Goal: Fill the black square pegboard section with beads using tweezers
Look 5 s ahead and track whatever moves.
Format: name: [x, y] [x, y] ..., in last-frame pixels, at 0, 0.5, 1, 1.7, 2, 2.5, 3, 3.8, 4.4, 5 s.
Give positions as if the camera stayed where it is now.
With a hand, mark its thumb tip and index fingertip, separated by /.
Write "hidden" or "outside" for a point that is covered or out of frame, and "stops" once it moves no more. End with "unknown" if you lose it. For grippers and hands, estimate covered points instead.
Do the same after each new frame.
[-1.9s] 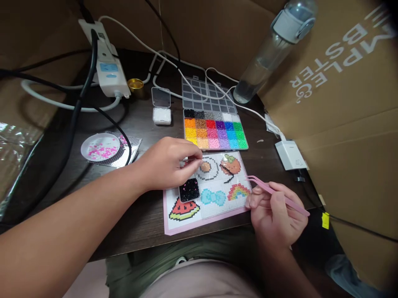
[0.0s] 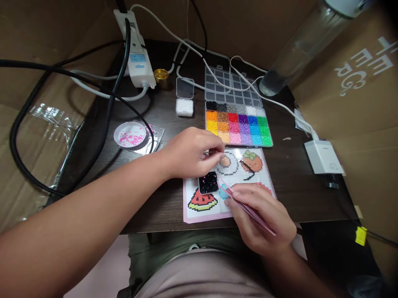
pink tweezers: [247, 209] [246, 209] [244, 207] [246, 207] [248, 208] [249, 207] [248, 206] [282, 197] [280, 196] [278, 197]
right hand: [231, 205]/[232, 198] [231, 205]/[229, 199] [231, 203]/[226, 201] [232, 203]/[227, 200] [233, 204]/[230, 201] [236, 203]/[233, 200] [236, 203]/[232, 201] [265, 189]/[262, 189] [262, 189]/[259, 188] [261, 190]/[258, 192]

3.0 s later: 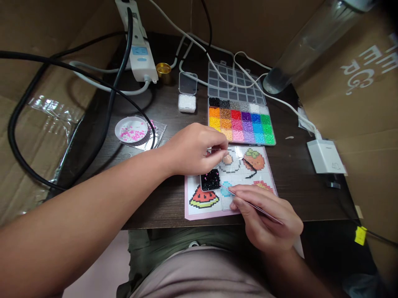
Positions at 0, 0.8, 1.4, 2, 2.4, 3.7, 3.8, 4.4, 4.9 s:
pink tweezers: [251, 204] [285, 195] [283, 195] [281, 195] [284, 196] [246, 204] [246, 204] [250, 205] [253, 204]
right hand: [238, 200]/[235, 198] [267, 187]/[264, 187] [265, 187]/[262, 186] [263, 188]/[260, 189] [266, 188]/[265, 189] [234, 199]/[228, 197] [234, 199]/[229, 197] [236, 200]/[233, 196] [238, 199]/[237, 194]

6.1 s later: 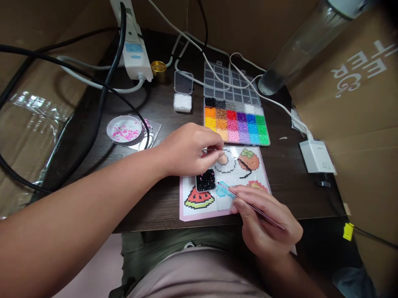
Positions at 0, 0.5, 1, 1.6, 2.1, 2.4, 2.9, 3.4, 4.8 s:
pink tweezers: [251, 205] [277, 197] [274, 196] [290, 193] [291, 194] [290, 195] [287, 197] [287, 197] [276, 200]
right hand: [238, 201]/[238, 197] [259, 189]/[257, 187] [257, 188]/[255, 186] [284, 189]/[283, 187] [294, 193]/[290, 190] [290, 194]/[287, 191] [284, 194]/[282, 192] [283, 194]/[281, 193] [263, 194]/[262, 193]

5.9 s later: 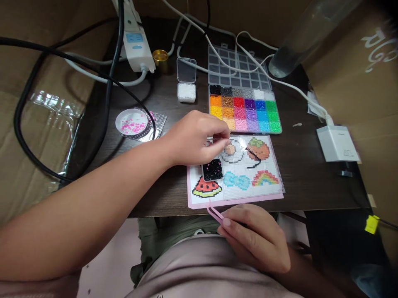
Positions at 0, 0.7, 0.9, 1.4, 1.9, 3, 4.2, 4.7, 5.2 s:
pink tweezers: [228, 223] [217, 219] [217, 220] [220, 219] [221, 218] [222, 218] [224, 216] stops

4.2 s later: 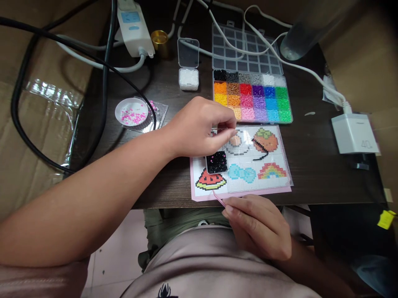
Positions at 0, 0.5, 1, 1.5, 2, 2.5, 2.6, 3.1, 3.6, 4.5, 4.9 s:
pink tweezers: [228, 209] [230, 209] [231, 209] [233, 209] [234, 209] [298, 207] [337, 184] [366, 156] [287, 178] [279, 180] [278, 180]
right hand: [232, 214]/[226, 212] [233, 213]/[228, 211] [232, 214]/[228, 211] [233, 211]/[230, 211] [236, 211]/[233, 212] [287, 204]/[283, 193] [344, 188]/[334, 173] [365, 165]/[374, 155] [277, 174]/[285, 169] [270, 175]/[271, 171] [268, 175]/[269, 172]

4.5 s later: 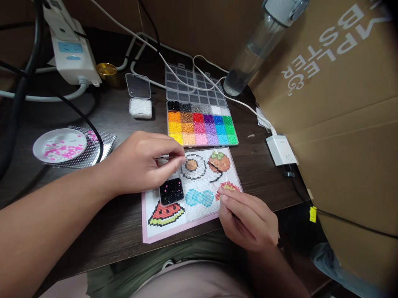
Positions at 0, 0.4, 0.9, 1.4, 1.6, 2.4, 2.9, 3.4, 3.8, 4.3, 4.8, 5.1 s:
pink tweezers: [229, 206] [229, 206] [228, 206] [229, 206] [229, 206] [233, 205] [232, 204] [233, 204] [233, 204] [236, 218] [205, 221] [203, 220]
right hand: [224, 201]/[221, 200] [223, 201]/[219, 201] [223, 201]/[220, 202] [225, 200]/[220, 202] [225, 199]/[221, 201] [228, 197]/[225, 199] [228, 197]/[224, 198] [229, 196]/[226, 199] [229, 196]/[225, 199] [223, 213]/[223, 204] [199, 220]/[192, 215] [198, 220]/[191, 215]

